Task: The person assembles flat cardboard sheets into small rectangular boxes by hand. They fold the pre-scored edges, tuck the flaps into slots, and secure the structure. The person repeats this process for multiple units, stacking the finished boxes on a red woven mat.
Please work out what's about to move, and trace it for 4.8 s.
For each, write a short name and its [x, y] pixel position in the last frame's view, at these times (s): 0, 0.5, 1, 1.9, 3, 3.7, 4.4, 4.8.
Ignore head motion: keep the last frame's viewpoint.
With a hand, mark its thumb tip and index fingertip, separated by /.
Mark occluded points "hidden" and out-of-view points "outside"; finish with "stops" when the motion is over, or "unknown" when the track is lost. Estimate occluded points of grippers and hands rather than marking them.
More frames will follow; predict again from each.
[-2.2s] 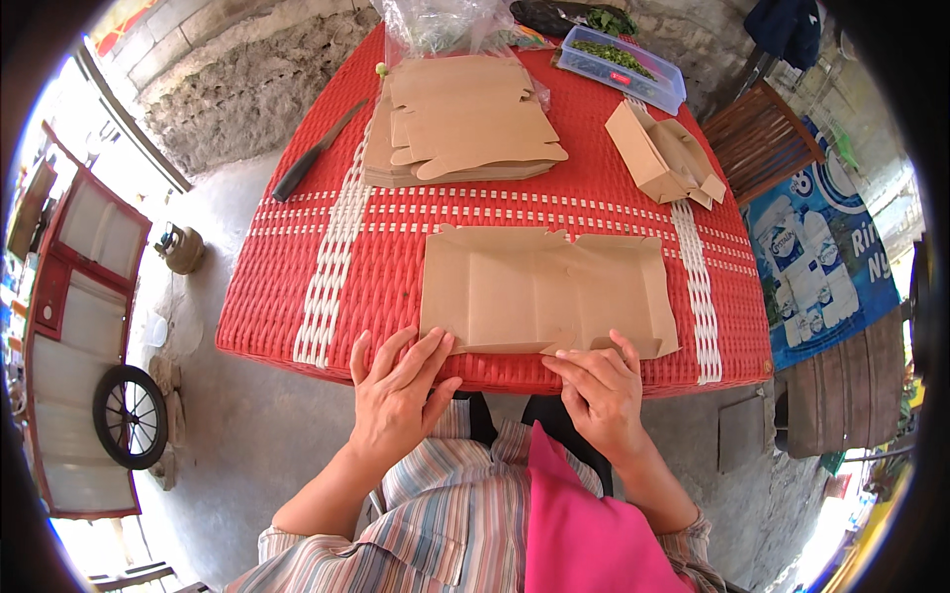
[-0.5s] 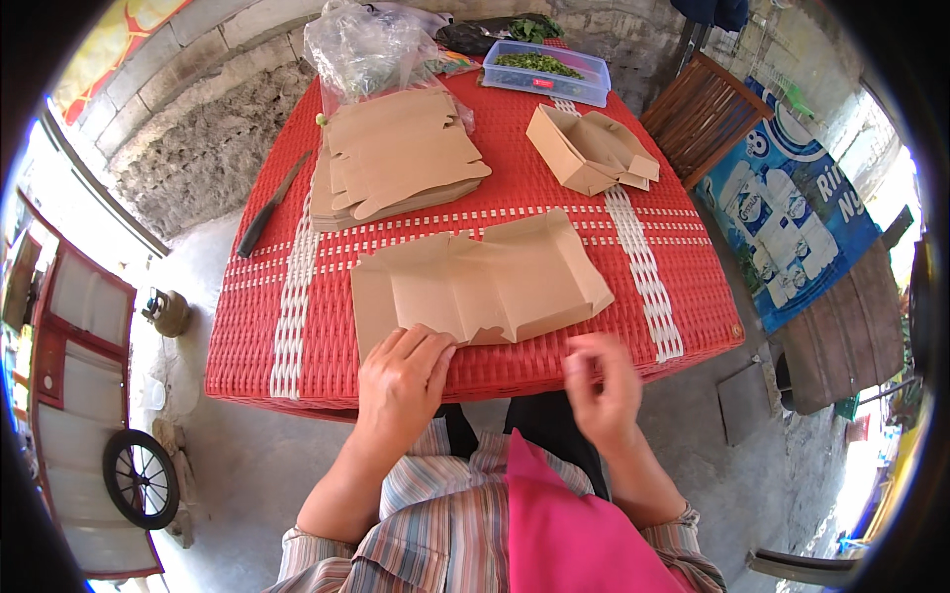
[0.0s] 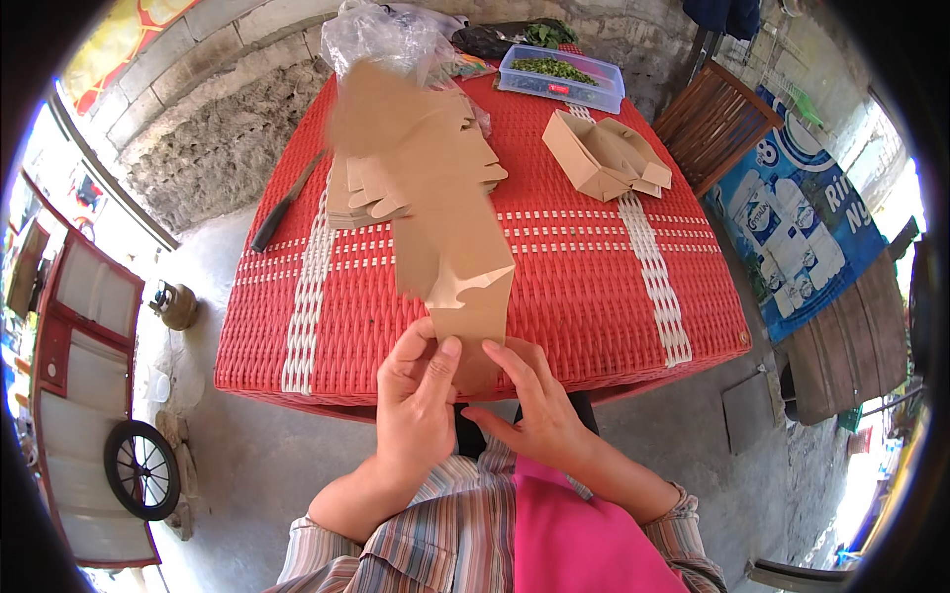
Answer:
brown cardboard box blank: [442, 237] [456, 267] [486, 286] [460, 284] [536, 264] [551, 305] [578, 299] [581, 290]
left hand: [449, 340]/[459, 316] [474, 356]/[479, 322] [491, 369]/[496, 342] [492, 381]/[490, 383] [507, 411]/[511, 370] [484, 385]/[477, 356] [489, 373]/[492, 344] [495, 368]/[498, 332]
right hand: [477, 404]/[489, 337] [497, 442]/[488, 384] [518, 447]/[527, 425] [528, 397]/[543, 395] [525, 408]/[568, 311] [538, 371]/[544, 361] [533, 366]/[534, 354] [566, 373]/[564, 342]

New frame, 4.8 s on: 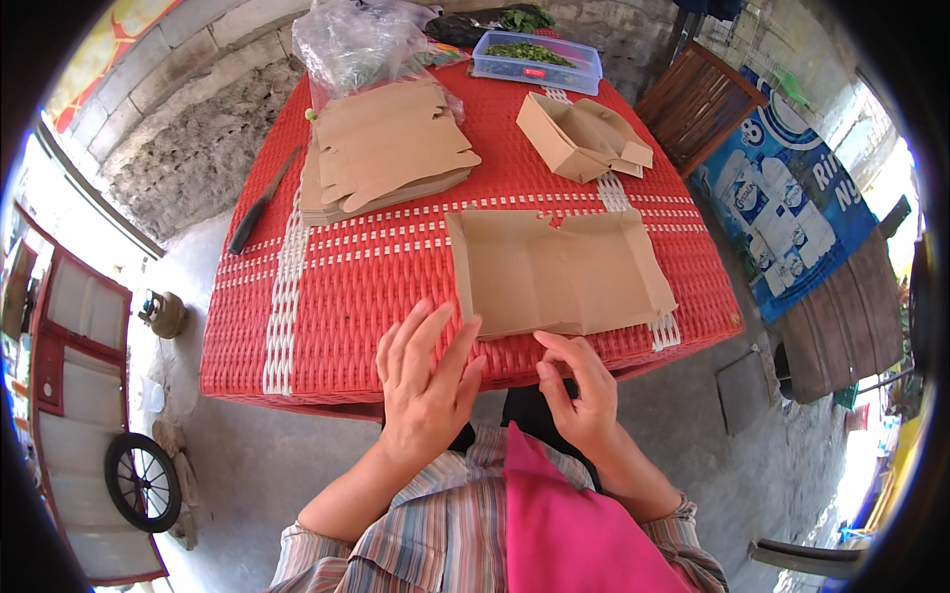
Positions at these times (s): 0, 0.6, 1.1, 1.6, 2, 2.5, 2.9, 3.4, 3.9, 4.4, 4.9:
brown cardboard box blank: [558, 274] [543, 278] [553, 264] [479, 288] [485, 287] [473, 287] [476, 277] [472, 339] [416, 335] [430, 333] [475, 344]
left hand: [473, 359]/[473, 322] [498, 335]/[497, 331] [500, 347]/[500, 341] [489, 349]/[487, 342] [498, 351]/[497, 347] [497, 348]/[501, 330] [493, 346]/[500, 313] [317, 322]/[377, 272] [511, 459]/[510, 385] [467, 424]/[480, 373] [522, 377]/[527, 362]
right hand: [546, 361]/[542, 329] [558, 341]/[563, 309] [565, 327]/[607, 303] [548, 339]/[559, 326] [535, 347]/[534, 333] [546, 350]/[538, 323] [525, 351]/[568, 276] [489, 365]/[571, 309] [498, 365]/[501, 321] [490, 456]/[499, 393] [529, 423]/[542, 397]

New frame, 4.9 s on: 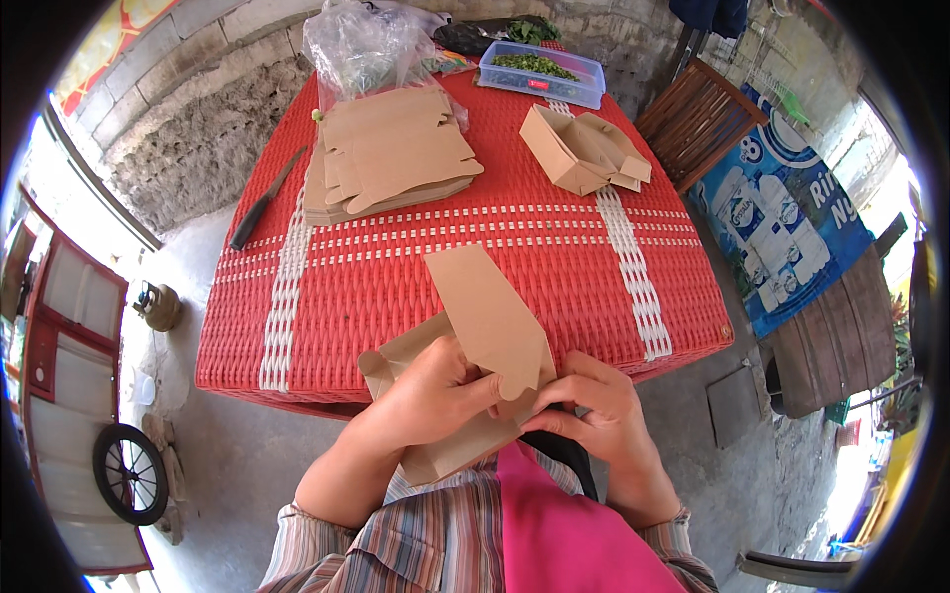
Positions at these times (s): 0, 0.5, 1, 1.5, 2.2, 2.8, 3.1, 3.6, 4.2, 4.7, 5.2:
brown cardboard box blank: [475, 348] [486, 332] [481, 327] [476, 325] [471, 325] [474, 329] [478, 330] [475, 332] [438, 263] [420, 279] [428, 286]
left hand: [518, 382]/[524, 368] [507, 371]/[511, 371] [511, 379]/[517, 369] [502, 373]/[512, 357] [487, 361]/[500, 368] [504, 393]/[504, 378] [508, 397]/[511, 391] [511, 393]/[512, 390] [436, 358]/[449, 337] [469, 339]/[466, 341] [473, 328]/[470, 329]
right hand: [524, 427]/[538, 402] [533, 381]/[552, 384] [527, 380]/[548, 381] [533, 375]/[543, 370] [529, 369]/[550, 345] [518, 400]/[500, 378] [531, 399]/[520, 381] [547, 392]/[535, 368] [514, 360]/[507, 344] [521, 362]/[506, 341] [521, 341]/[523, 313]

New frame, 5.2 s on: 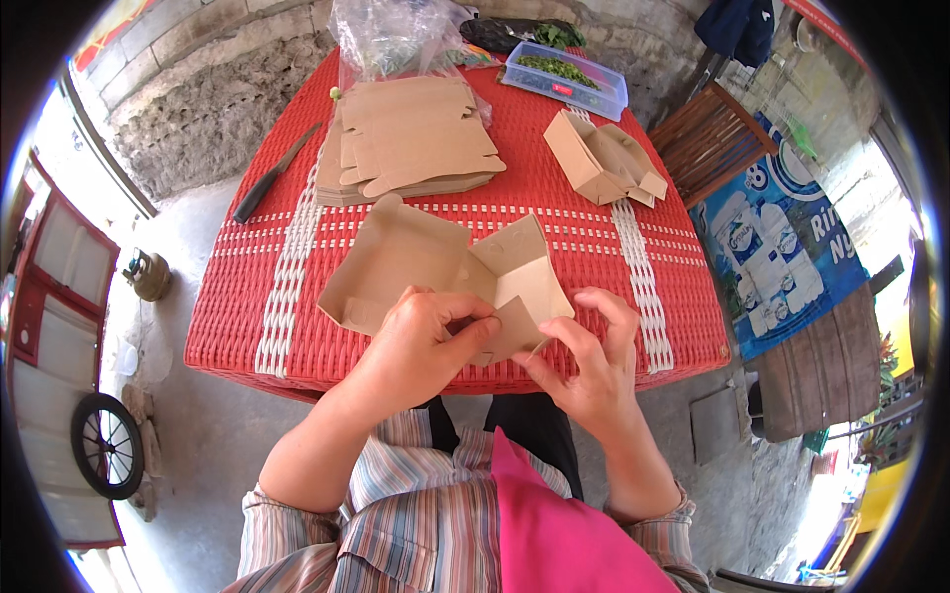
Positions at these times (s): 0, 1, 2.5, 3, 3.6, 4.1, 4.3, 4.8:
brown cardboard box blank: [448, 279] [461, 293] [516, 298] [528, 299] [522, 293] [516, 306] stops
left hand: [490, 325]/[486, 326] [506, 322]/[506, 315] [397, 277]/[394, 225] [453, 267]/[452, 229] [424, 219]/[449, 206] [424, 245]/[431, 213] [420, 241]/[427, 217] [424, 247]/[437, 221]
right hand: [537, 343]/[546, 315] [535, 341]/[527, 325] [592, 285]/[599, 238] [574, 294]/[612, 249] [619, 291]/[614, 261] [611, 298]/[620, 268] [604, 299]/[615, 271] [607, 297]/[613, 270]

